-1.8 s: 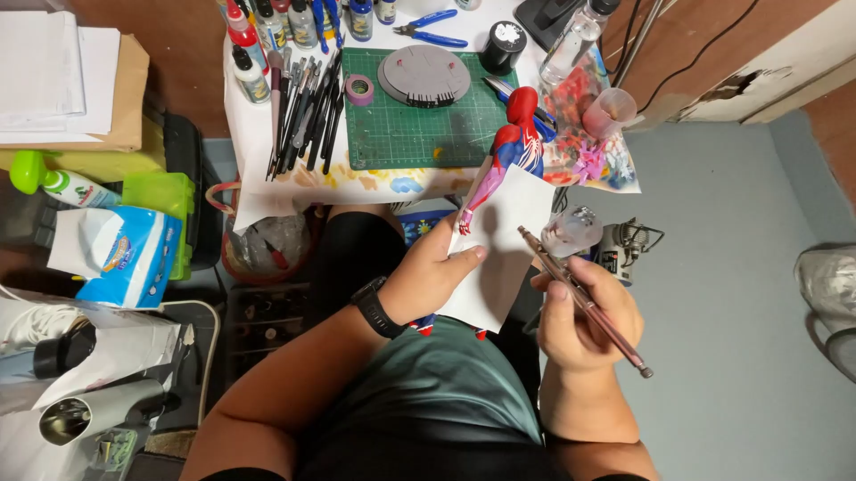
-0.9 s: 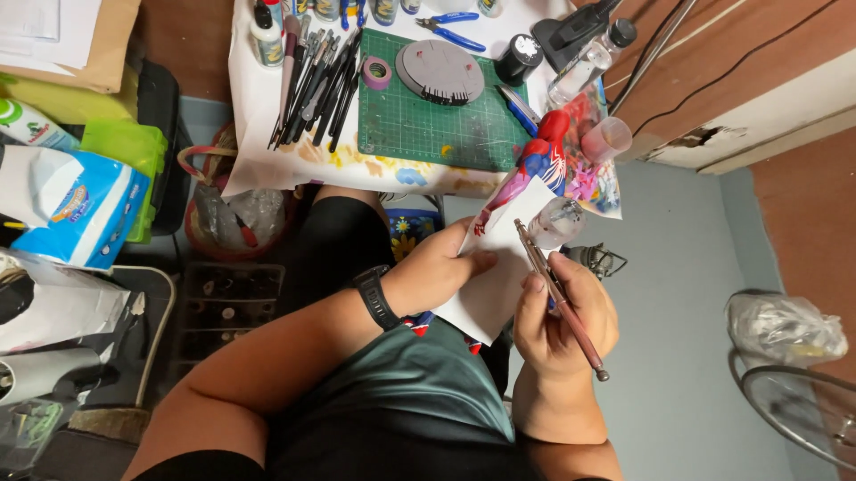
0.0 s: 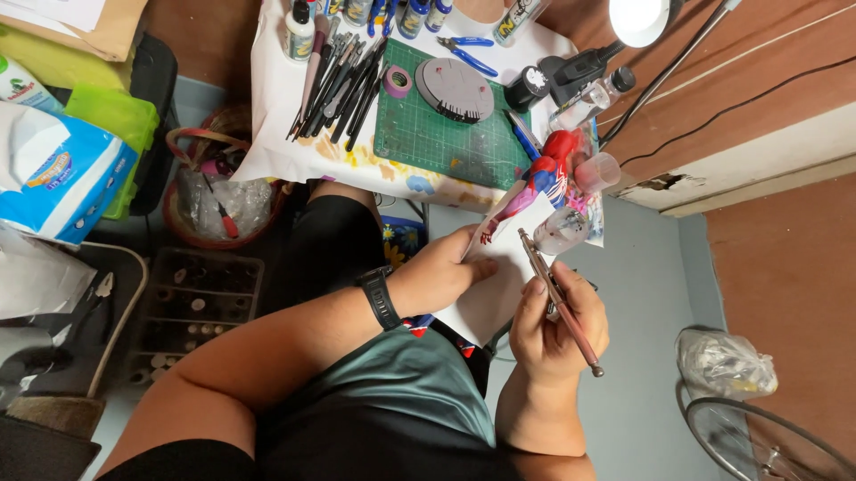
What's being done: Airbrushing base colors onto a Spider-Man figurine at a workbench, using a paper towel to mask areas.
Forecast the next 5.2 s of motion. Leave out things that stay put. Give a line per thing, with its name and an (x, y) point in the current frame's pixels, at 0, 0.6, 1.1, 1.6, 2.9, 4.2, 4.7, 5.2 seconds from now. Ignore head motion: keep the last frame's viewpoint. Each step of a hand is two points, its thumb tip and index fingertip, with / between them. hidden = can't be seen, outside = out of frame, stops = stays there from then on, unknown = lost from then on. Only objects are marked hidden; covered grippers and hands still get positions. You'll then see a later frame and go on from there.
airbrush with clear paint cup: (554, 294) (553, 294) (552, 295) (554, 293) (550, 295) (551, 293) (544, 297) (537, 299)
right hand: (545, 279)/(561, 270) (543, 280)/(560, 272) (541, 280)/(558, 273) (544, 278)/(560, 272) (538, 281)/(554, 275) (538, 279)/(554, 275) (533, 283)/(547, 278) (527, 284)/(541, 279)

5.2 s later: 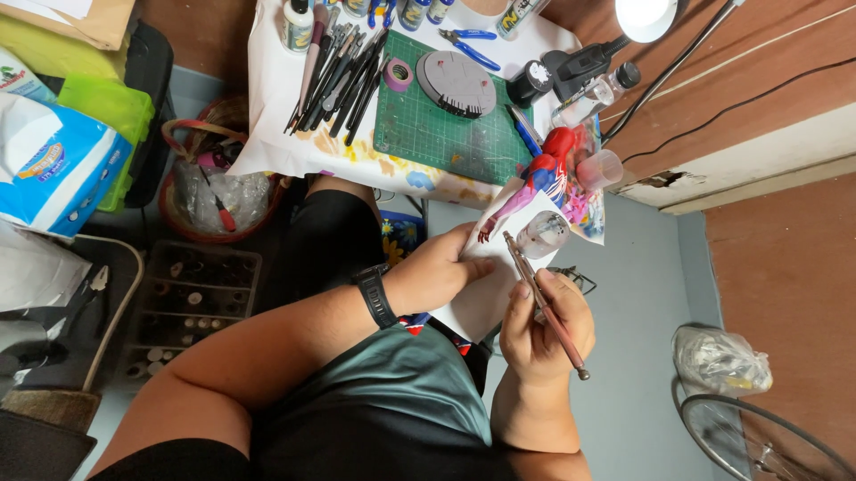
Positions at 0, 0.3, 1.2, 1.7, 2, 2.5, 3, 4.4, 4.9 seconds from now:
white paper towel: (494, 273) (493, 272) (488, 255) stops
left hand: (506, 257)/(504, 236) (508, 256)/(503, 231) (487, 249)/(478, 217) (488, 248)/(479, 217) (486, 247)/(478, 215) stops

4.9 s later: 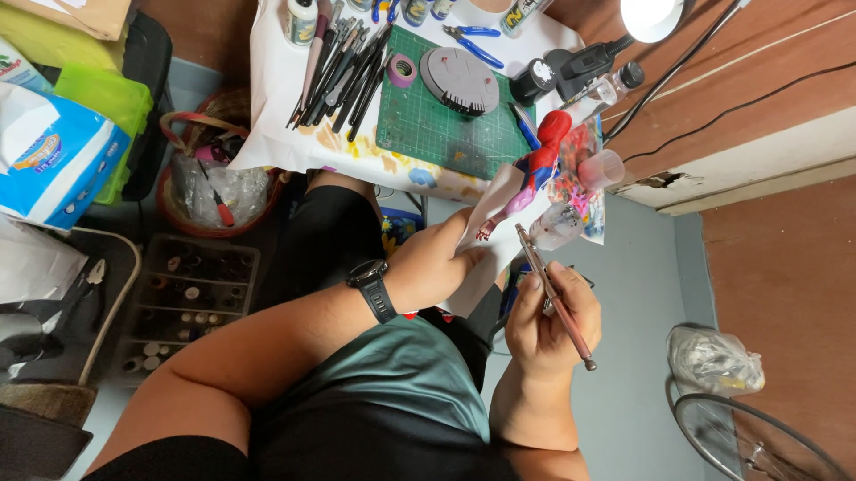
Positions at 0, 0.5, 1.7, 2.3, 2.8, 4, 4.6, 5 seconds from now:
large Spider-Man figurine: (540, 168) (541, 168) (540, 168) (541, 173) (544, 175) (555, 181) (580, 172) (567, 126)
white paper towel: (494, 251) (495, 251) (491, 253) (492, 262) (494, 264) (503, 272) (538, 244) (568, 201)
airbrush with clear paint cup: (550, 290) (553, 287) (540, 293) (546, 296) (544, 301) (550, 327) (570, 352) (570, 336)
left hand: (483, 248)/(478, 216) (483, 249)/(480, 215) (489, 248)/(482, 215) (499, 248)/(493, 216) (501, 254)/(495, 221) (499, 260)/(507, 238) (511, 247)/(518, 228) (535, 228)/(540, 197)
right hand: (538, 278)/(555, 274) (544, 274)/(561, 270) (527, 278)/(543, 273) (530, 281)/(543, 285) (530, 283)/(542, 285) (535, 314)/(554, 304) (560, 341)/(581, 328) (560, 323)/(580, 307)

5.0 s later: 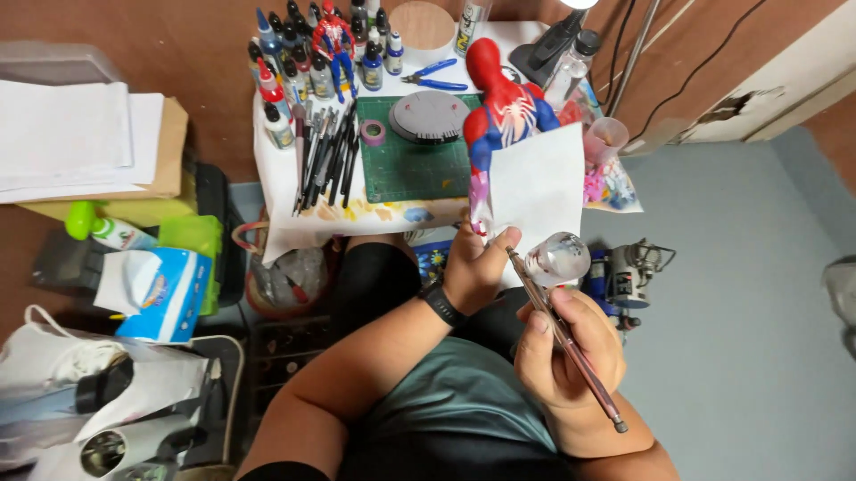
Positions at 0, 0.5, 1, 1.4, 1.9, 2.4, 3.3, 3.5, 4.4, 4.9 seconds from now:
large Spider-Man figurine: (508, 128) (444, 108) (451, 110) (452, 104) (449, 106) (453, 109) (452, 112) (451, 113) (457, 112) (458, 112)
white paper towel: (538, 194) (510, 169) (515, 168) (511, 159) (497, 142) (500, 143) (497, 147) (496, 148) (502, 148) (504, 148)
airbrush with clear paint cup: (556, 327) (515, 303) (510, 301) (517, 296) (517, 293) (515, 291) (515, 295) (515, 295) (524, 294) (526, 292)
left hand: (513, 230)/(512, 199) (492, 207)/(490, 204) (477, 206)/(492, 196) (513, 190)/(491, 172) (491, 182)/(456, 156) (495, 184)/(454, 160) (492, 185)/(452, 155) (493, 181)/(453, 152) (501, 188)/(459, 160) (507, 190)/(462, 161)
right hand: (543, 317)/(559, 296) (500, 293)/(515, 270) (490, 286)/(501, 268) (499, 280)/(513, 263) (504, 276)/(516, 260) (500, 275)/(515, 261) (501, 283)/(516, 274) (500, 284)/(516, 274) (504, 279)/(522, 270) (506, 275)/(523, 269)

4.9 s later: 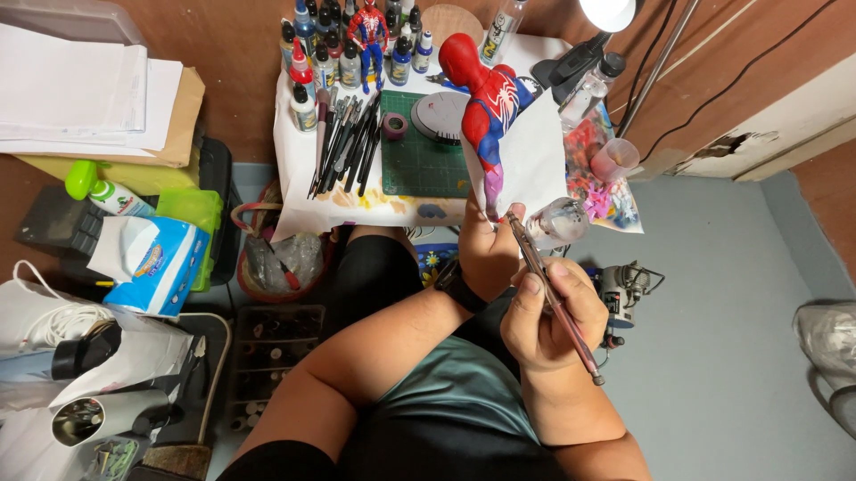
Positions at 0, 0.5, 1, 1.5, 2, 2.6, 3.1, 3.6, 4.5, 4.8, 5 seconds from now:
large Spider-Man figurine: (491, 115) (491, 114) (488, 114) (488, 117) (490, 119) (488, 118) (488, 116) (495, 117) (511, 108) (517, 110) (519, 120)
white paper towel: (531, 155) (532, 156) (529, 158) (528, 159) (530, 162) (529, 162) (529, 161) (520, 174) (517, 175) (517, 191) (515, 206)
airbrush with clear paint cup: (550, 293) (549, 291) (541, 294) (548, 293) (549, 292) (544, 292) (544, 294) (582, 297) (602, 292) (624, 287) (635, 281)
left hand: (529, 195)/(487, 163) (523, 201)/(485, 171) (522, 200)/(484, 168) (519, 201)/(482, 172) (521, 201)/(486, 171) (516, 206)/(481, 177) (520, 201)/(487, 171) (504, 194)/(478, 158) (497, 195)/(476, 154) (494, 200)/(492, 180) (495, 207)/(499, 186)
right hand: (531, 275)/(550, 269) (530, 274)/(548, 269) (523, 278)/(539, 274) (529, 275)/(548, 271) (531, 276)/(550, 269) (526, 275)/(547, 276) (528, 279)/(544, 276) (574, 291)/(589, 292) (594, 282)/(615, 274) (612, 276)/(630, 263) (619, 271)/(626, 255)

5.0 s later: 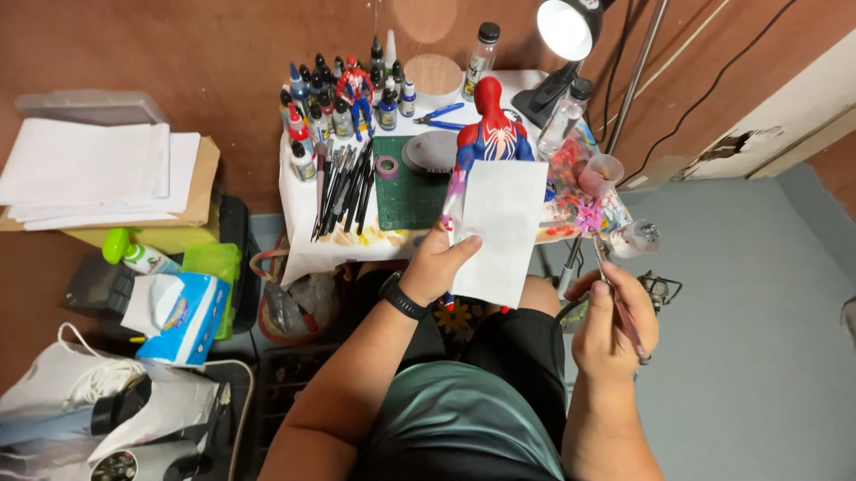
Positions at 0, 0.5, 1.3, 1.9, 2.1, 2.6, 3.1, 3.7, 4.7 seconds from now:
large Spider-Man figurine: (491, 152) (500, 172) (483, 194) (473, 243) (473, 247) (470, 253) (468, 251) (473, 255) (479, 253)
white paper towel: (499, 231) (505, 249) (508, 270) (496, 323) (495, 329) (494, 339) (487, 338) (478, 341) (496, 325)
airbrush with clear paint cup: (618, 291) (599, 271) (581, 278) (569, 331) (569, 334) (576, 337) (573, 336) (551, 323) (592, 269)
left hand: (480, 233)/(482, 214) (491, 250)/(496, 229) (501, 263)/(486, 225) (483, 311)/(470, 258) (472, 316)/(469, 263) (471, 316)/(466, 266) (465, 315)/(452, 253) (471, 322)/(454, 258) (479, 327)/(462, 257)
right hand: (602, 283)/(605, 267) (547, 264)/(580, 263) (548, 263)/(567, 263) (532, 328)/(551, 328) (537, 338)/(553, 333) (533, 348)/(562, 336) (528, 333)/(563, 331) (508, 334)/(541, 315) (546, 271)/(587, 263)

